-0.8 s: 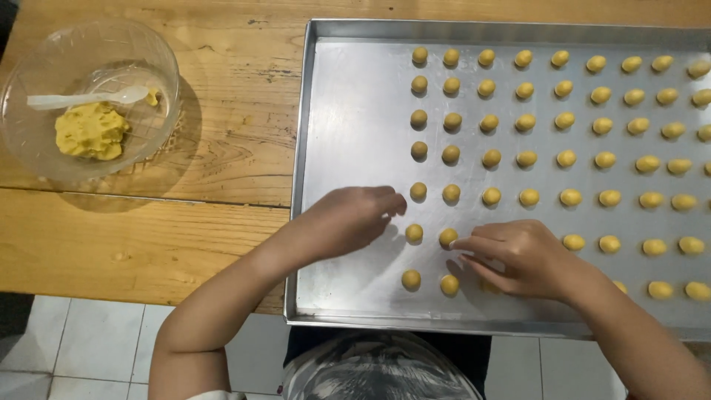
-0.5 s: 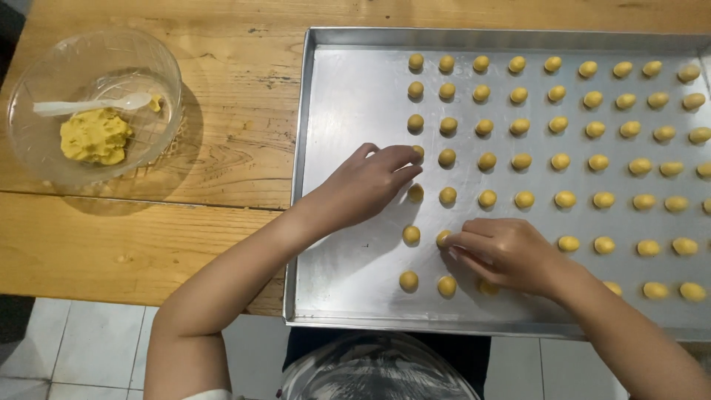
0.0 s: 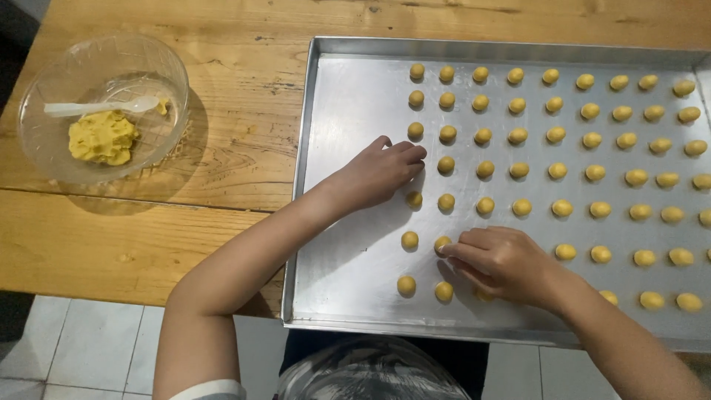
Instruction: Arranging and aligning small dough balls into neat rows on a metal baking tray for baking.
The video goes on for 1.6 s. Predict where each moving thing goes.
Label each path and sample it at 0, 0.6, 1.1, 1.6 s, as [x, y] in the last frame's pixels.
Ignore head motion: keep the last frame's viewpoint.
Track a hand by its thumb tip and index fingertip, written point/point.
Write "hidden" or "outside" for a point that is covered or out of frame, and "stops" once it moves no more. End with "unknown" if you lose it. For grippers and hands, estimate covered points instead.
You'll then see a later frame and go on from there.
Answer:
left hand: [398, 176]/[415, 170] [399, 203]/[421, 204] [392, 170]/[410, 162] [342, 163]/[365, 154]
right hand: [455, 262]/[449, 257] [452, 259]/[446, 254] [453, 255]/[449, 251] [430, 353]/[426, 323]

